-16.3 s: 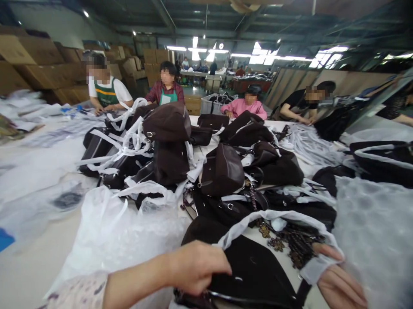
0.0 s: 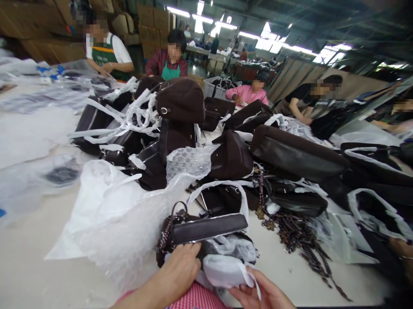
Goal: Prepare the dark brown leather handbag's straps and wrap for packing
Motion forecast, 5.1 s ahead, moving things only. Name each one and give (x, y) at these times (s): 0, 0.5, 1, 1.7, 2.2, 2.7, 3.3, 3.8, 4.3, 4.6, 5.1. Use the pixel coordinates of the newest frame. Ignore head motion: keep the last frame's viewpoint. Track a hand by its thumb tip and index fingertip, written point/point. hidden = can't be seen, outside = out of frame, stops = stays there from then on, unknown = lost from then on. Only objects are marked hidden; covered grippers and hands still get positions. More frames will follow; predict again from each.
dark brown handbag with white-wrapped handles: (206, 243) (203, 240) (206, 242) (213, 236) (208, 245) (210, 248) (216, 254) (220, 258) (214, 256) stops
left hand: (195, 266)/(196, 269) (192, 266)/(196, 268) (185, 251)/(191, 223) (201, 240)/(205, 223) (174, 241)/(189, 220) (175, 229)/(172, 226) (185, 234)/(184, 232) (190, 277)/(204, 245) (194, 307)/(201, 300) (168, 231)/(168, 235) (158, 224)/(161, 218)
right hand: (234, 262)/(233, 271) (208, 254)/(208, 261) (234, 254)/(220, 246) (230, 256)/(216, 247) (194, 240)/(196, 212) unknown

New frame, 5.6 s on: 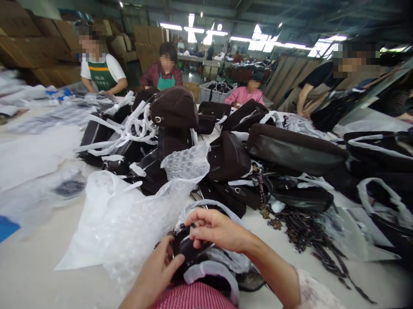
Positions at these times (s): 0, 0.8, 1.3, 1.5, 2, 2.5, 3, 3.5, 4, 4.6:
dark brown handbag with white-wrapped handles: (213, 257) (216, 249) (218, 254) (214, 247) (214, 251) (209, 254) (208, 256) (205, 251) (212, 248) (214, 245)
left hand: (181, 253)/(179, 244) (186, 265)/(203, 242) (187, 272)/(202, 256) (186, 262)/(196, 244) (168, 266)/(171, 255) (167, 263)/(171, 260) (164, 258)/(170, 254) (147, 245)/(151, 247) (169, 230)/(176, 229) (260, 252)/(262, 255)
right hand: (191, 234)/(186, 227) (208, 249)/(201, 249) (214, 249)/(207, 243) unknown

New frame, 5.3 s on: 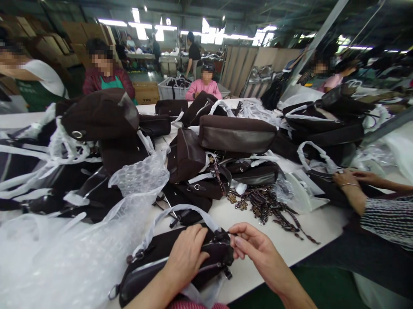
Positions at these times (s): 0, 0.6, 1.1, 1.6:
left hand: (202, 253)/(207, 236) (182, 297)/(194, 280) (171, 290)/(176, 299) (155, 243)/(155, 225)
right hand: (234, 235)/(229, 233) (257, 247)/(254, 252) (249, 263)/(248, 258) (186, 300)/(184, 252)

